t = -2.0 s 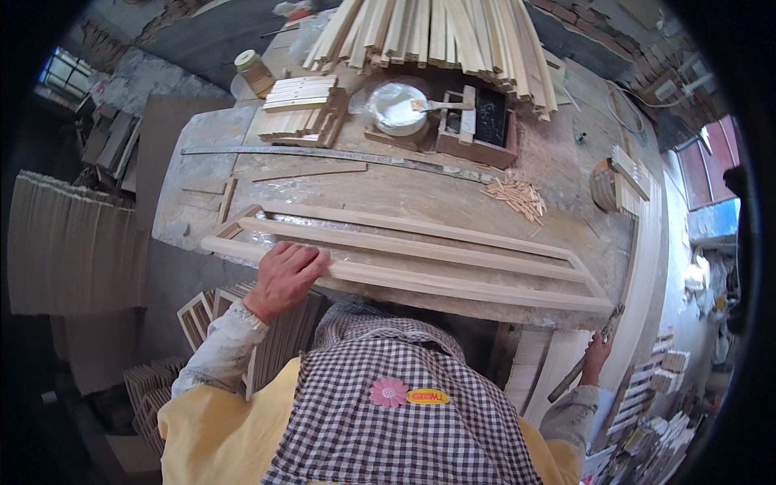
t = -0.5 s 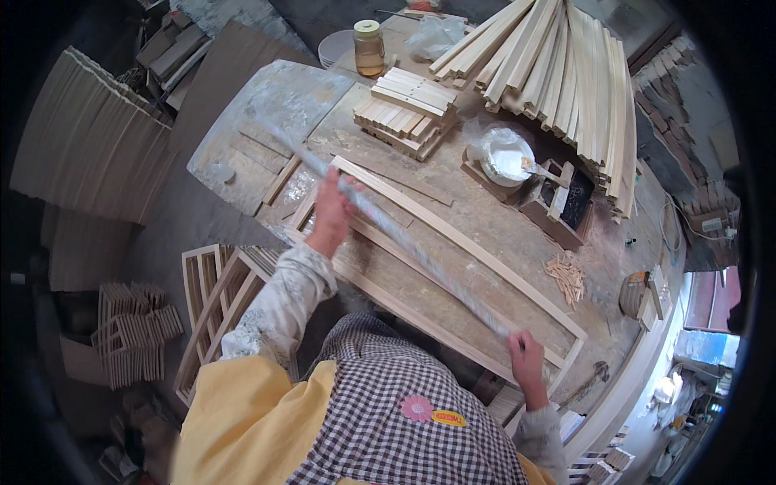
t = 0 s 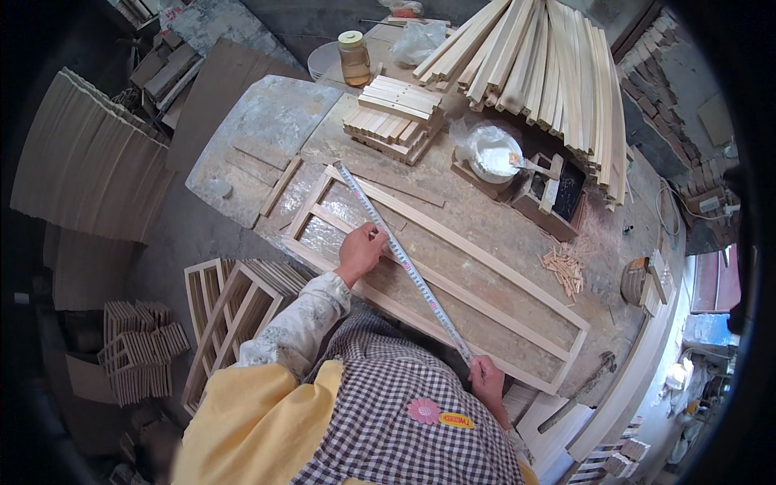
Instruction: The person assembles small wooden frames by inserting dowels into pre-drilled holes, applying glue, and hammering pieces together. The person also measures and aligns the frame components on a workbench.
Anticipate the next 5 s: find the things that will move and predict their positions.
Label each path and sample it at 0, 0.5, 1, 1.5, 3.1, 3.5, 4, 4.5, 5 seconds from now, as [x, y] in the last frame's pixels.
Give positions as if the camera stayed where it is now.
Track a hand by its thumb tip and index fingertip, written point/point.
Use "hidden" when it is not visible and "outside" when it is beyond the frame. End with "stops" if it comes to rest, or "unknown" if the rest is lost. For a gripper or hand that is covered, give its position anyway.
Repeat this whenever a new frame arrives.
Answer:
long wooden frame with three rails: [430, 276] [430, 276] [430, 276] [430, 276] [430, 276] [427, 268] [437, 239] [443, 238] [448, 236]
long metal ruler: [412, 273] [412, 277] [426, 304] [446, 322] [477, 232] [469, 211] stops
claw hammer: [582, 389] [582, 389] [582, 389] [582, 389] [582, 389] [582, 389] [575, 384] [607, 404] [629, 375]
left hand: [383, 232]/[380, 240] [376, 232]/[373, 245] [364, 230]/[367, 239] [349, 219]/[347, 226] [425, 342]/[436, 320] [449, 334]/[454, 318] [457, 232]/[458, 219] [535, 293]/[547, 273] [556, 296]/[557, 283]
right hand: [473, 361]/[470, 365] [470, 357]/[468, 362] [463, 355]/[463, 357] [507, 395]/[522, 386] [570, 307]/[573, 297] [609, 330]/[615, 316] [559, 391]/[575, 394] [594, 403]/[596, 401] [623, 378]/[626, 374]

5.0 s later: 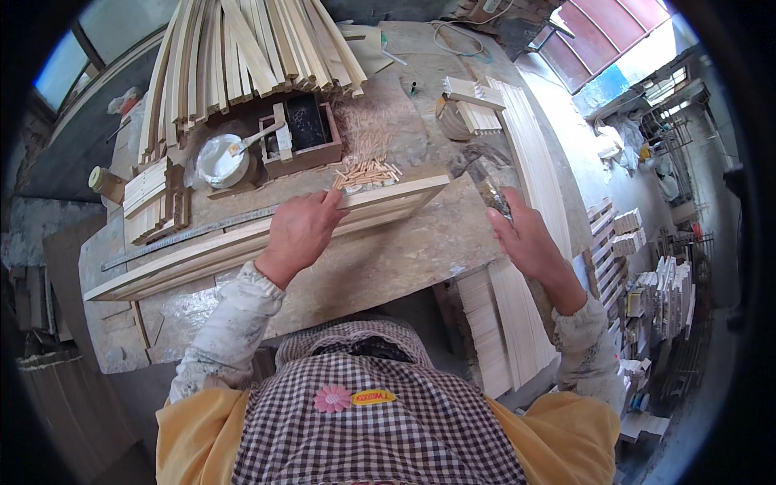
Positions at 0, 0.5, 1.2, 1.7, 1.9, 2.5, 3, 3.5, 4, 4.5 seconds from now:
long wooden frame with three rails: [267, 240] [267, 239] [235, 244] [206, 238] [208, 228] [222, 225] [226, 232] [262, 253] [297, 290] [295, 285]
long metal ruler: [230, 222] [230, 222] [230, 222] [230, 222] [230, 222] [230, 222] [230, 222] [230, 222] [230, 222] [188, 244]
claw hammer: [497, 204] [486, 200] [335, 222] [103, 297] [105, 290] [94, 285] [112, 258] [515, 216] [491, 245] [491, 245]
left hand: [343, 215]/[332, 205] [341, 213]/[331, 201] [299, 224]/[281, 219] [204, 250]/[188, 227] [213, 234]/[200, 209] [210, 232]/[203, 207] [212, 247]/[195, 236] [204, 283]/[193, 273] [280, 350]/[269, 336] [260, 317]/[245, 306]
right hand: [491, 213]/[496, 205] [480, 210]/[489, 196] [372, 203]/[381, 187] [108, 280]/[111, 258] [101, 282]/[106, 266] [86, 274]/[89, 255] [125, 236]/[135, 204] [507, 215]/[515, 200] [417, 183]/[418, 169] [308, 212]/[307, 197]

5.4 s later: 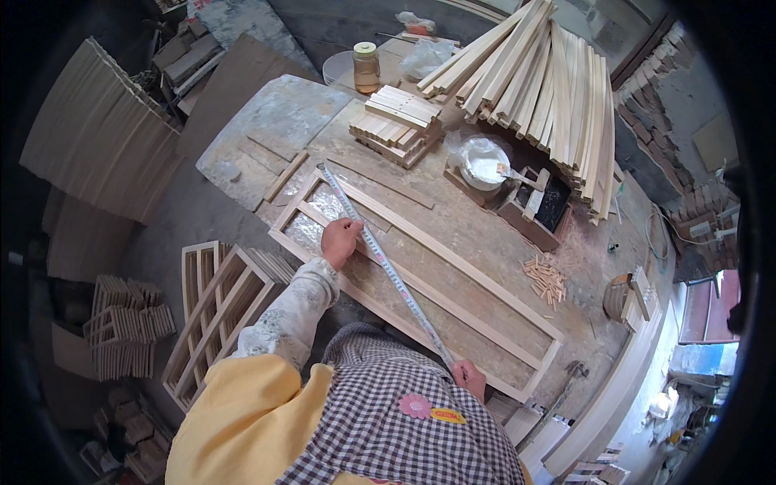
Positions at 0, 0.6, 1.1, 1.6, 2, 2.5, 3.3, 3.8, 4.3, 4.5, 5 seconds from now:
long metal ruler: [398, 281] [399, 312] [417, 314] [411, 308] [408, 305] [411, 319] [428, 315] [428, 304] [423, 301] [422, 301] [439, 274]
left hand: [360, 222]/[354, 236] [342, 217]/[341, 225] [344, 220]/[330, 212] [340, 218]/[323, 208] [340, 220]/[324, 214] [309, 249]/[313, 251] [315, 260]/[318, 263] [300, 258]/[303, 264] [294, 258]/[297, 263] [296, 259]/[297, 264] [346, 277]/[333, 263]
right hand: [454, 366]/[454, 367] [447, 365]/[448, 364] [513, 409]/[524, 405] [515, 404]/[515, 401] [515, 404]/[518, 400] [551, 392]/[557, 390] [568, 370]/[573, 367] [559, 339]/[559, 334] [556, 336]/[555, 334] [555, 336]/[554, 333] [558, 328]/[557, 325]

